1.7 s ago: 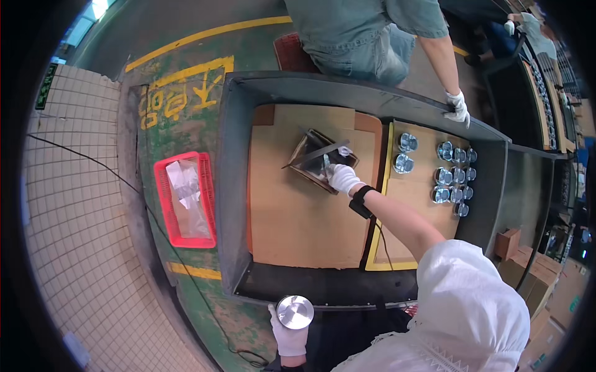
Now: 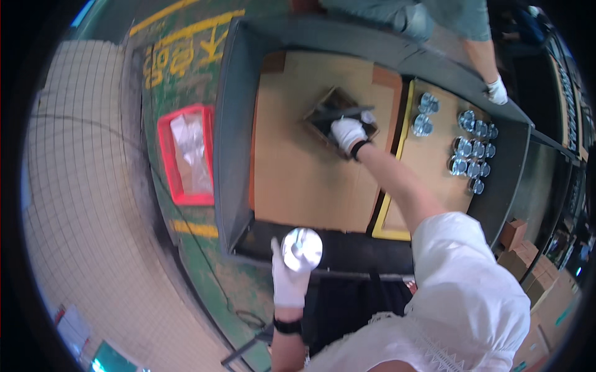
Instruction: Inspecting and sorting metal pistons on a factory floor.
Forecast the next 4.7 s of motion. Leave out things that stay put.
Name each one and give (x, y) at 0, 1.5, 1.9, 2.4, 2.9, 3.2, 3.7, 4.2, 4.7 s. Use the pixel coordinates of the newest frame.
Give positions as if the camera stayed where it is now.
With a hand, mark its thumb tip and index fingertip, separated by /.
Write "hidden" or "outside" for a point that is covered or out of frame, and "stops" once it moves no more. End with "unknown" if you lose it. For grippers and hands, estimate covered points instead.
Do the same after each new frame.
shiny metal piston: (302, 249) (349, 276) (343, 268) (338, 249) (361, 274) (360, 272) (342, 269) (359, 272) (443, 341)
black marker pen: hidden (360, 209) (405, 199) (387, 252) (369, 197) (353, 207) (349, 155) hidden hidden
left hand: (276, 244)/(292, 233) (356, 238)/(363, 246) (325, 233)/(342, 243) (315, 223)/(339, 226) (362, 242)/(360, 255) (365, 244)/(357, 257) (349, 228)/(347, 252) (383, 256)/(380, 248) (459, 332)/(450, 340)
right hand: (336, 129)/(337, 128) (354, 202)/(346, 211) (402, 187)/(398, 199) (374, 244)/(371, 243) (357, 187)/(354, 196) (340, 211)/(341, 215) (354, 144)/(349, 164) (440, 291)/(430, 291) (395, 366)/(395, 362)

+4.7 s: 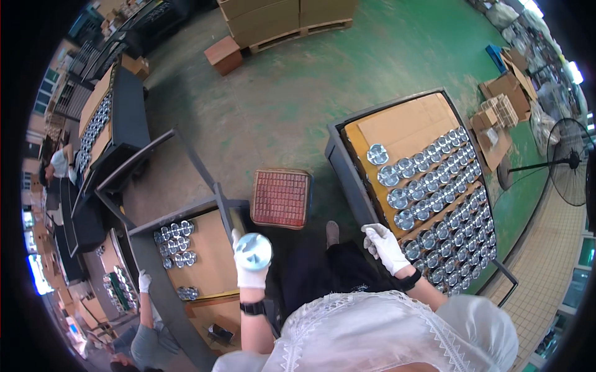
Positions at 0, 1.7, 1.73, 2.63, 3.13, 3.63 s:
shiny metal piston: (252, 252) (162, 66) (162, 70) (124, 58) (120, 56) (122, 70)
left hand: (232, 237)/(247, 240) (150, 71)/(157, 67) (151, 76)/(157, 71) (120, 62)/(122, 59) (117, 59)/(118, 58) (121, 72)/(121, 72)
right hand: (367, 231)/(362, 231) (209, 16)/(208, 19) (203, 16)/(203, 19) (158, 19)/(159, 20) (143, 22)/(144, 23) (150, 16)/(151, 16)

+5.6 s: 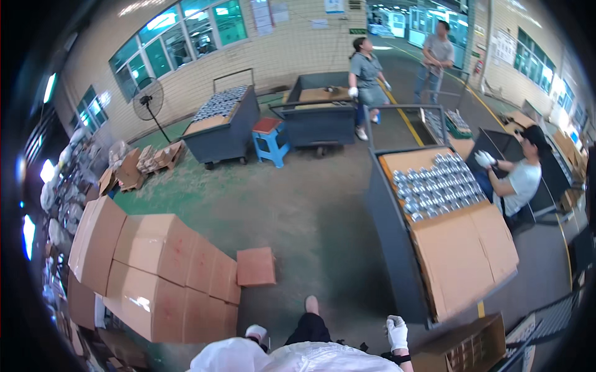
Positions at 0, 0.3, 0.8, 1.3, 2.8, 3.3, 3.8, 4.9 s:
left hand: (264, 333)/(264, 331) (257, 294)/(256, 298) (259, 266)/(256, 267) (237, 240)/(237, 245) (265, 88)/(264, 91) (272, 81)/(272, 84) (277, 83)/(277, 85) (263, 101)/(264, 103)
right hand: (389, 320)/(389, 317) (352, 254)/(353, 252) (324, 166)/(325, 165) (261, 135)/(262, 134) (276, 88)/(278, 89) (286, 66)/(287, 66) (301, 70)/(302, 73) (330, 134)/(331, 138)

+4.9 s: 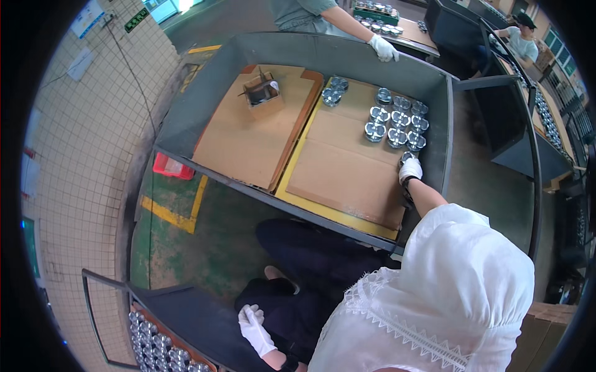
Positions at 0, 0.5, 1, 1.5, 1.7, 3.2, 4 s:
shiny metal piston: (408, 160) (329, 163) (189, 332) (214, 337) (212, 330) (216, 326) (219, 331)
left hand: (244, 312)/(247, 309) (245, 309)/(246, 303) (232, 348)/(214, 339) (227, 339)/(223, 332) (228, 331)/(217, 328) (241, 323)/(221, 336) (237, 321)/(218, 334)
right hand: (401, 157)/(401, 161) (331, 163)/(339, 168) (189, 311)/(193, 317) (216, 313)/(219, 317) (216, 306)/(214, 312) (213, 289)/(210, 309) (219, 298)/(221, 316)

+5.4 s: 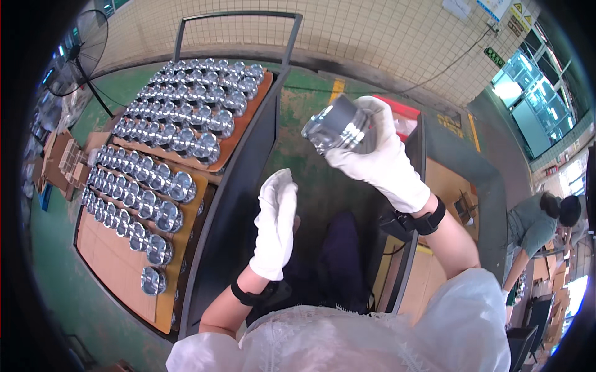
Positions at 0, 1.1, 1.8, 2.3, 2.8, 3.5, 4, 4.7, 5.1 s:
shiny metal piston: (337, 127) (340, 213) (155, 259) (135, 250) hidden hidden (135, 264) stops
shiny metal piston: hidden hidden hidden hidden (423, 323) (423, 291) (385, 196) (339, 204) (345, 204)
left hand: (296, 198)/(287, 176) (346, 231)/(328, 201) (174, 263)/(153, 255) (146, 260)/(138, 252) (236, 240)/(229, 221) (294, 239)/(297, 228) (352, 231)/(345, 207) (345, 218)/(332, 191) (342, 220)/(333, 197)
right hand: (333, 161)/(353, 114) (353, 211)/(337, 201) (337, 218)/(321, 206) (443, 248)/(440, 238) (413, 323)/(414, 327) (428, 293)/(426, 294) (394, 200)/(390, 196) (358, 200)/(332, 195) (374, 198)/(350, 191)

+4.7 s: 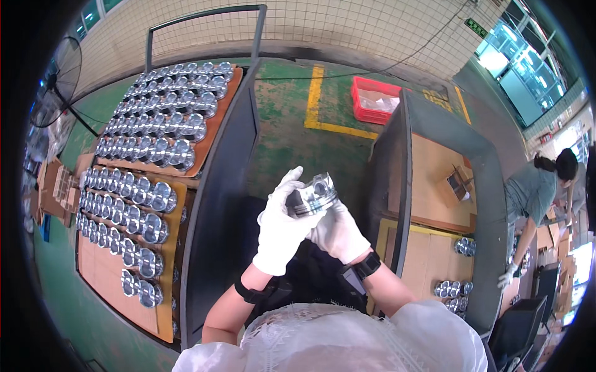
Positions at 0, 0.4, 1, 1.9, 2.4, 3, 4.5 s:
shiny metal piston: (313, 196) (318, 197) (311, 199) (314, 201) (328, 214) (143, 254) hidden
left hand: (320, 211)/(301, 184) (317, 214)/(302, 191) (314, 217)/(295, 195) (313, 213)/(292, 191) (337, 228)/(316, 197) (158, 250)/(141, 249) (217, 229)/(214, 216)
right hand: (334, 190)/(306, 188) (349, 186)/(323, 181) (340, 189)/(306, 187) (326, 202)/(326, 183) (353, 191)/(329, 180) (411, 186)/(394, 177) (437, 294)/(437, 295)

